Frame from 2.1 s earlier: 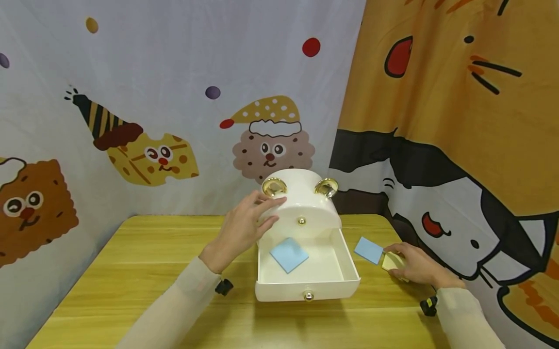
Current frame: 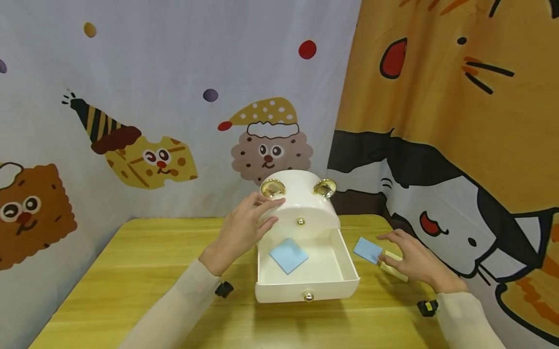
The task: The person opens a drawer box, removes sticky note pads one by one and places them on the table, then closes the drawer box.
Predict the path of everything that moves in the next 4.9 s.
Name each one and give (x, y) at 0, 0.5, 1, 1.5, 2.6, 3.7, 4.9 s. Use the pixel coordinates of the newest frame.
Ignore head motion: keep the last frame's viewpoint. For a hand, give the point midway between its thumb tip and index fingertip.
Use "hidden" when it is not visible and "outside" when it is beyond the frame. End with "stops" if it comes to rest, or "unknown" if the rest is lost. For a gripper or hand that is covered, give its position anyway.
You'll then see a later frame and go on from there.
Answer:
right hand: (380, 249) (372, 244) (361, 236) (353, 230) (314, 229) (285, 252) (287, 269)

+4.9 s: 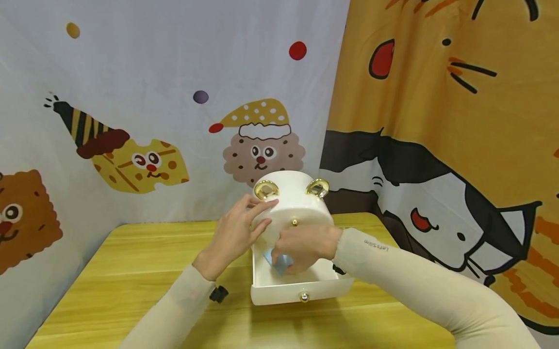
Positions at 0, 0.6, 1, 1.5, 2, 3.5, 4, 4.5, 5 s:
blue sticky note pad: (279, 259) (279, 263) (277, 268) (279, 267) (280, 263) (290, 253) (296, 252) (307, 256) (319, 258)
right hand: (282, 270) (282, 268) (280, 275) (283, 271) (281, 269) (287, 258) (292, 258) (303, 260) (318, 262)

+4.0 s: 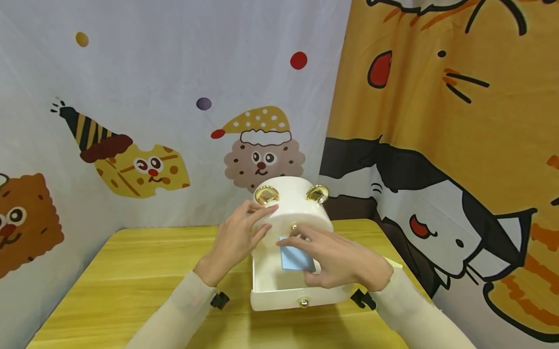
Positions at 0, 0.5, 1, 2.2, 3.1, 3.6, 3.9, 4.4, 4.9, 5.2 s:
blue sticky note pad: (296, 256) (307, 260) (320, 262) (346, 256) (363, 251) (365, 262) (362, 269) (360, 272) stops
right hand: (292, 262) (303, 264) (318, 266) (345, 259) (365, 257) (366, 268) (364, 273) (357, 278) stops

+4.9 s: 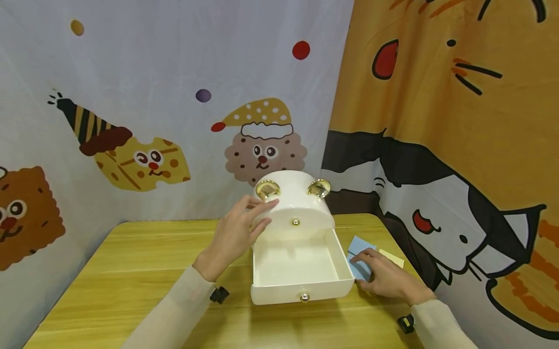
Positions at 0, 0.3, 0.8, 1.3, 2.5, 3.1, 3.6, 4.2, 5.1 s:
right hand: (357, 274) (355, 275) (354, 276) (353, 277) (353, 265) (354, 260) (352, 256) (341, 270) (318, 302)

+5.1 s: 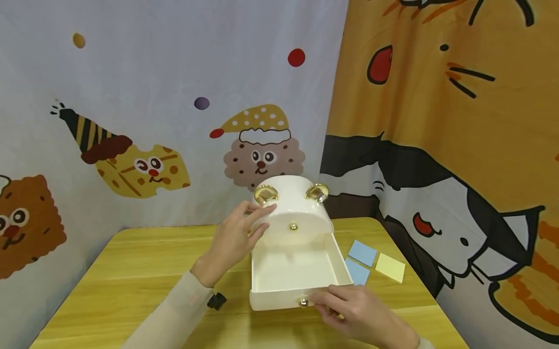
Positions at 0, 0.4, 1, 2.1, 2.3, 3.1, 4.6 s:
white rectangular drawer with gold knob: (300, 278) (301, 278) (301, 279) (299, 271) (299, 268) (295, 256) (291, 246)
right hand: (316, 306) (309, 309) (302, 312) (301, 296) (303, 292) (297, 271) (292, 252)

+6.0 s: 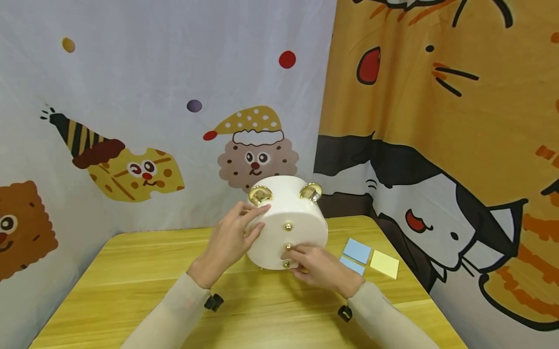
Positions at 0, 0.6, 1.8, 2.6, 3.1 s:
right hand: (289, 266) (286, 271) (287, 268) (290, 275) (290, 281)

